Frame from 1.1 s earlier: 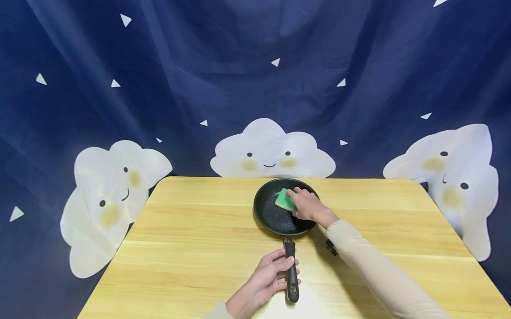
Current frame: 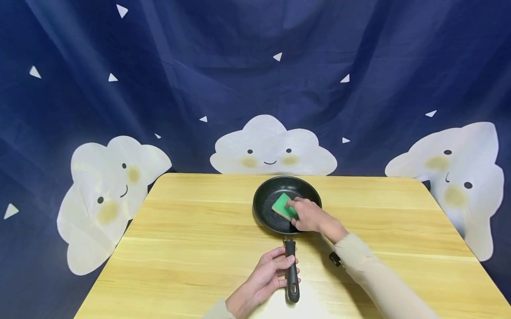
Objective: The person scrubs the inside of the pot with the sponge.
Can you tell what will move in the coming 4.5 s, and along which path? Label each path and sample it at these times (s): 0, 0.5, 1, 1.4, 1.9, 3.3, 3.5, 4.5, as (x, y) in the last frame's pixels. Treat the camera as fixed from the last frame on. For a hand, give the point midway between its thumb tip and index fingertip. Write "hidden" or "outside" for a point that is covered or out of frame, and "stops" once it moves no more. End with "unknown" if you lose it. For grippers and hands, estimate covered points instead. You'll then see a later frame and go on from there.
green and yellow sponge: (284, 206) (283, 209) (282, 212) (279, 212) (271, 212) (266, 200) (268, 198) (283, 189)
right hand: (288, 215) (284, 217) (281, 219) (279, 219) (272, 217) (263, 199) (266, 198) (285, 195)

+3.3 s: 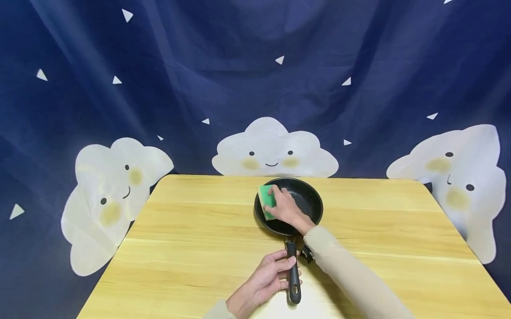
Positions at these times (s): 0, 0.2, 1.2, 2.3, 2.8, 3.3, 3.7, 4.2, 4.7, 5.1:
green and yellow sponge: (267, 202) (270, 199) (285, 191) (297, 202) (297, 209) (294, 213) (292, 218) (287, 222) (283, 221) (277, 221)
right hand: (265, 200) (267, 199) (287, 197) (299, 210) (300, 216) (297, 220) (295, 224) (290, 227) (286, 228) (277, 225)

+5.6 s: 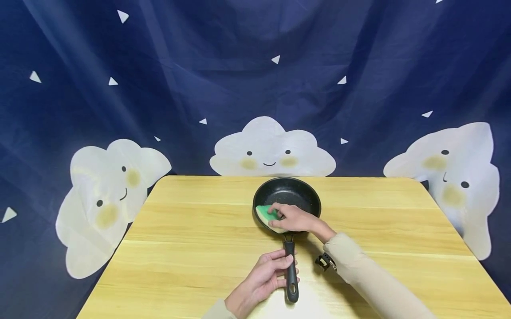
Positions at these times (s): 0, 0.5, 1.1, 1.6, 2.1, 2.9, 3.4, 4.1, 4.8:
green and yellow sponge: (269, 217) (267, 213) (265, 208) (265, 204) (265, 200) (270, 189) (274, 186) (283, 188) (287, 195)
right hand: (267, 220) (263, 214) (261, 208) (261, 203) (262, 199) (269, 192) (276, 191) (286, 193) (289, 199)

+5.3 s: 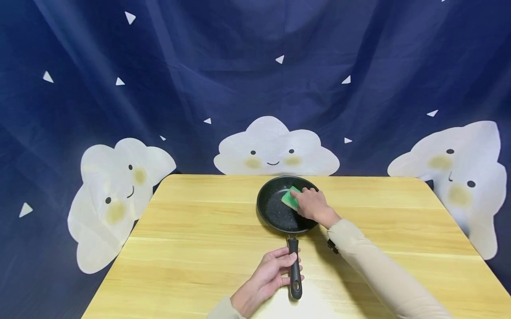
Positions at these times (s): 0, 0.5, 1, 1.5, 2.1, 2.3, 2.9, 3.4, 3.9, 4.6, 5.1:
green and yellow sponge: (292, 198) (292, 202) (291, 206) (290, 208) (285, 213) (283, 215) (284, 218) (289, 222) (300, 227) (308, 230) (327, 237)
right hand: (295, 204) (294, 210) (292, 214) (291, 217) (288, 221) (287, 222) (286, 222) (291, 225) (301, 231) (306, 237) (325, 241)

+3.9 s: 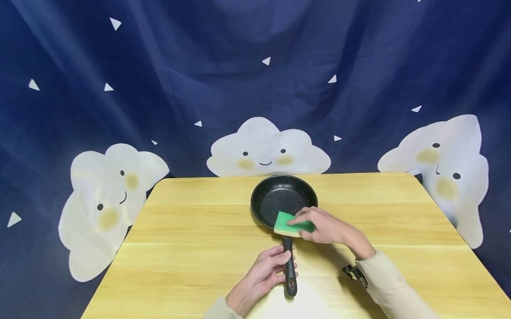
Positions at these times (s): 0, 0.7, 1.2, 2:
green and yellow sponge: (292, 225) (300, 228) (319, 233) (339, 235)
right hand: (294, 229) (299, 235) (317, 238) (334, 238)

